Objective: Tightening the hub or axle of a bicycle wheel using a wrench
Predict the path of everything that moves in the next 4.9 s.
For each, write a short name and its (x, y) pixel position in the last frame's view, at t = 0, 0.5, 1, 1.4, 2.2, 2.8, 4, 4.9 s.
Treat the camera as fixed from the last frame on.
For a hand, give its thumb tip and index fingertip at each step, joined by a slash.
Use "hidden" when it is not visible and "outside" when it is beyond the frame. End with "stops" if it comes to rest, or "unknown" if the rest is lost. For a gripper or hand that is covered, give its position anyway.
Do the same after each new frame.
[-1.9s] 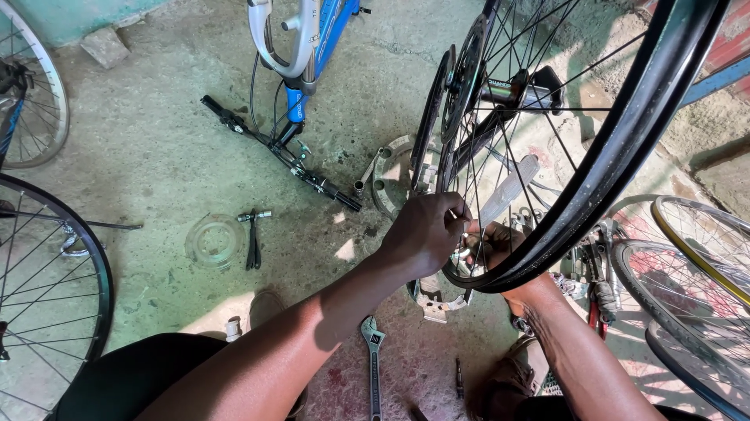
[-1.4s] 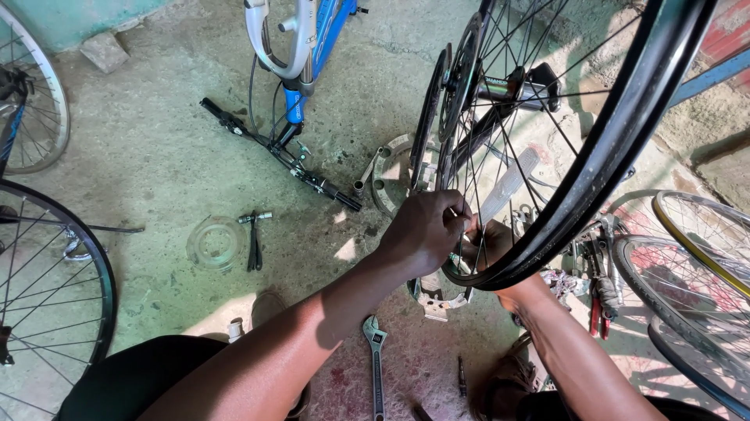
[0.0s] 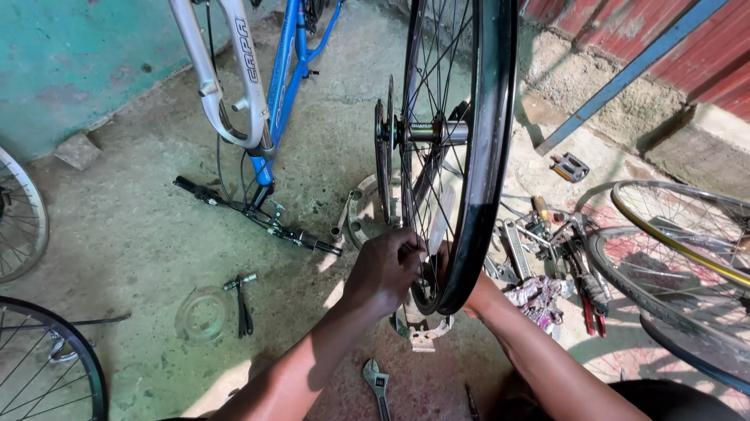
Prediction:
black bicycle wheel with disc rotor: (457, 132) (437, 109) (444, 112) (436, 145) (444, 239) (445, 234) hidden (438, 90)
silver adjustable wrench: (380, 393) (380, 393) (380, 393) (380, 393) (389, 409) (382, 404) (354, 185) (359, 209)
small metal spoke key: hidden hidden hidden (480, 263) hidden hidden hidden (507, 174)
left hand: (418, 257)/(418, 256) (409, 242)/(423, 242) (302, 124)/(334, 133) (342, 247)/(345, 243) (390, 400)/(359, 396) (377, 389)/(371, 384) (359, 199)/(367, 204) (360, 214)/(367, 208)
right hand: (430, 244)/(426, 246) (447, 234)/(435, 235) (478, 228)/(458, 225) (413, 249)/(486, 190) (512, 208)/(501, 217) (541, 216)/(545, 220) unknown

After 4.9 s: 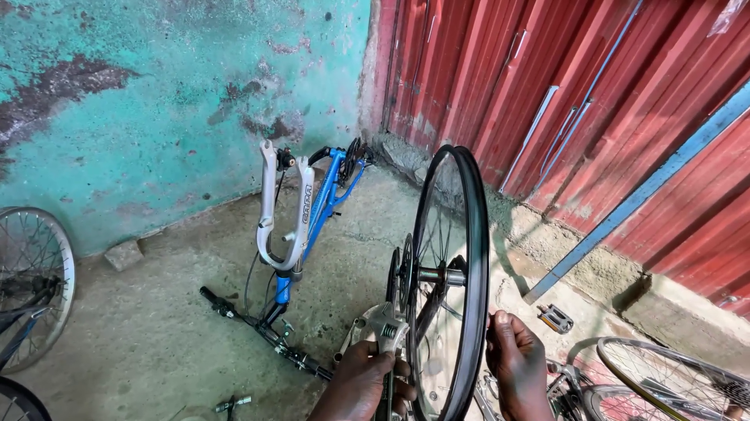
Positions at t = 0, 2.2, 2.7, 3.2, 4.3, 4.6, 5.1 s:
silver adjustable wrench: (388, 349) (394, 327) (395, 326) (405, 327) (411, 334) (419, 324) (425, 315)
left hand: (391, 352)/(394, 348) (407, 353)/(399, 347) (408, 350)/(402, 347) (408, 353)/(402, 342) (418, 336)/(417, 334) (407, 346)/(402, 342) (379, 333)/(382, 311)

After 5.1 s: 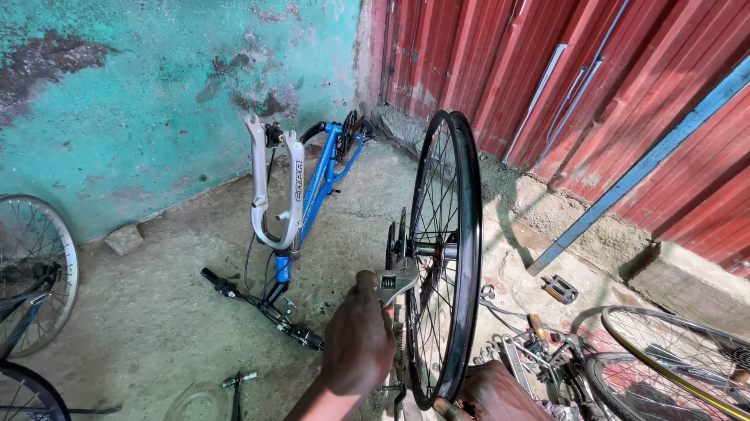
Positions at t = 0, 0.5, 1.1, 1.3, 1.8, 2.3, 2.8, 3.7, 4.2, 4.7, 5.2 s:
small metal spoke key: hidden hidden (498, 372) (475, 372) (474, 374) (473, 376) (473, 378) hidden hidden hidden hidden
left hand: (374, 306)/(376, 283) (377, 314)/(376, 289) (388, 307)/(371, 288) (386, 305)/(367, 282) (370, 296)/(372, 293) (379, 313)/(368, 288) (386, 297)/(365, 273) (371, 287)/(379, 256) (375, 292)/(377, 257) (384, 304)/(381, 263) (367, 300)/(377, 261)
right hand: (437, 406)/(479, 416) (439, 406)/(479, 414) (457, 405)/(467, 355) (421, 379)/(455, 348) (415, 360)/(447, 383) (417, 375)/(437, 392) (420, 392)/(458, 343) (424, 379)/(432, 367) (420, 379)/(431, 377) (404, 405)/(427, 382) (409, 378)/(441, 336)

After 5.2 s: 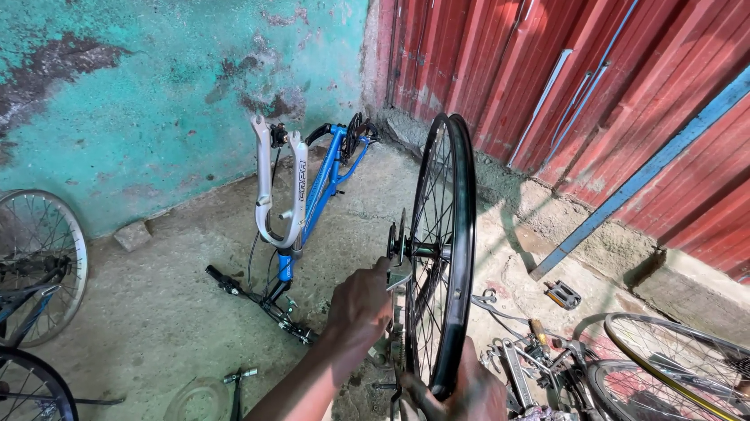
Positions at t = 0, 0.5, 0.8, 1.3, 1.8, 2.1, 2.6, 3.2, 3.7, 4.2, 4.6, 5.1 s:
silver adjustable wrench: (395, 280) (394, 276) (399, 284) (399, 279) (392, 280) (395, 286) (399, 287) (392, 286) (396, 299) (381, 295) (382, 285) (384, 289)
left hand: (368, 298)/(379, 260) (378, 299)/(384, 260) (385, 312)/(380, 279) (384, 308)/(383, 268) (380, 301)/(385, 264) (384, 311)/(377, 278) (396, 317)/(378, 266) (378, 310)/(385, 272) (389, 318)/(378, 289) (367, 317)/(362, 288) (366, 308)/(360, 280) (369, 310)/(364, 281)
right hand: (406, 374)/(440, 334) (424, 381)/(437, 384) (437, 361)/(453, 339) (431, 377)/(442, 359) (431, 379)/(443, 375) (425, 379)/(437, 378) (420, 386)/(452, 351) (426, 377)/(438, 356) (456, 323)/(441, 322) (462, 324)/(438, 319) (510, 284)/(482, 294) (475, 322)/(459, 318)

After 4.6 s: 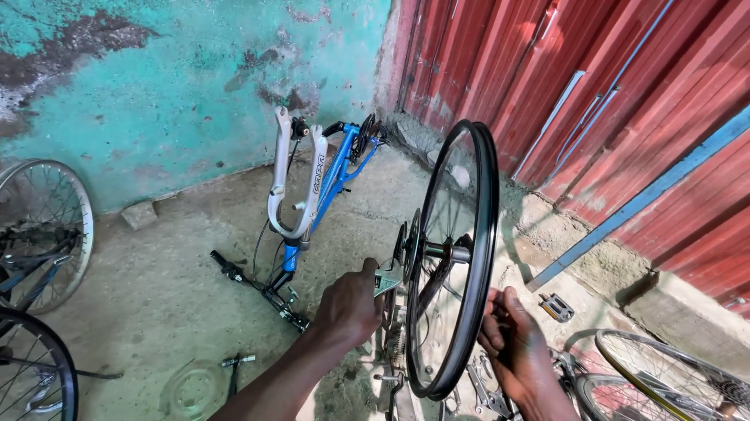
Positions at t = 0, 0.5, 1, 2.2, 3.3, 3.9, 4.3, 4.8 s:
silver adjustable wrench: (386, 282) (388, 285) (389, 285) (394, 291) (395, 290) (404, 286) stops
left hand: (369, 302)/(365, 275) (372, 304)/(368, 276) (375, 304)/(370, 276) (384, 309)/(376, 279) (382, 313)/(376, 280) (387, 319)/(389, 274) (387, 307)/(381, 273) (385, 316)/(386, 269)
right hand: (511, 288)/(483, 296) (473, 323)/(457, 319) (502, 330)/(482, 323) (466, 356)/(478, 335) (438, 392)/(454, 394) (445, 373)/(453, 392) (439, 393)/(464, 415) (439, 401)/(465, 417)

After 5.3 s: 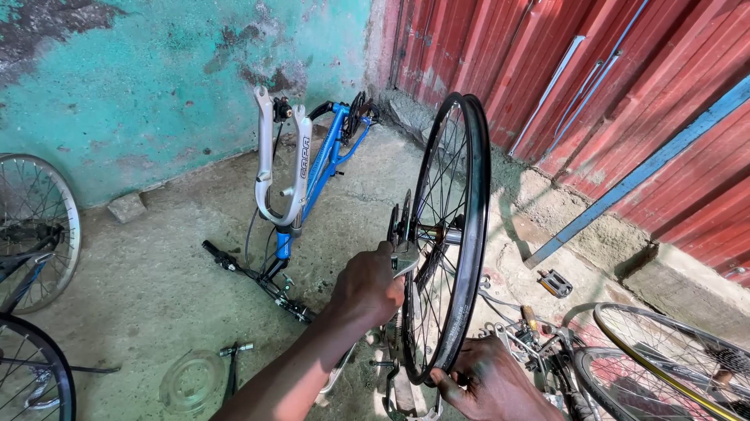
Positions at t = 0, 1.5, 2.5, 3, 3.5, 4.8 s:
black bicycle wheel with disc rotor: (445, 235) (450, 240) (464, 242) (459, 247) (448, 240) (449, 241)
silver adjustable wrench: (401, 264) (400, 263) (408, 251) (399, 257) (407, 267) (405, 269)
left hand: (384, 300)/(380, 261) (391, 280)/(387, 259) (376, 247)/(367, 256) (379, 267)/(383, 260) (385, 272)/(390, 270) (383, 273)/(387, 268)
right hand: (438, 378)/(464, 395) (442, 379)/(466, 398) (427, 354)/(440, 361) (431, 361)/(441, 365) (406, 374)/(431, 379) (413, 359)/(438, 377)

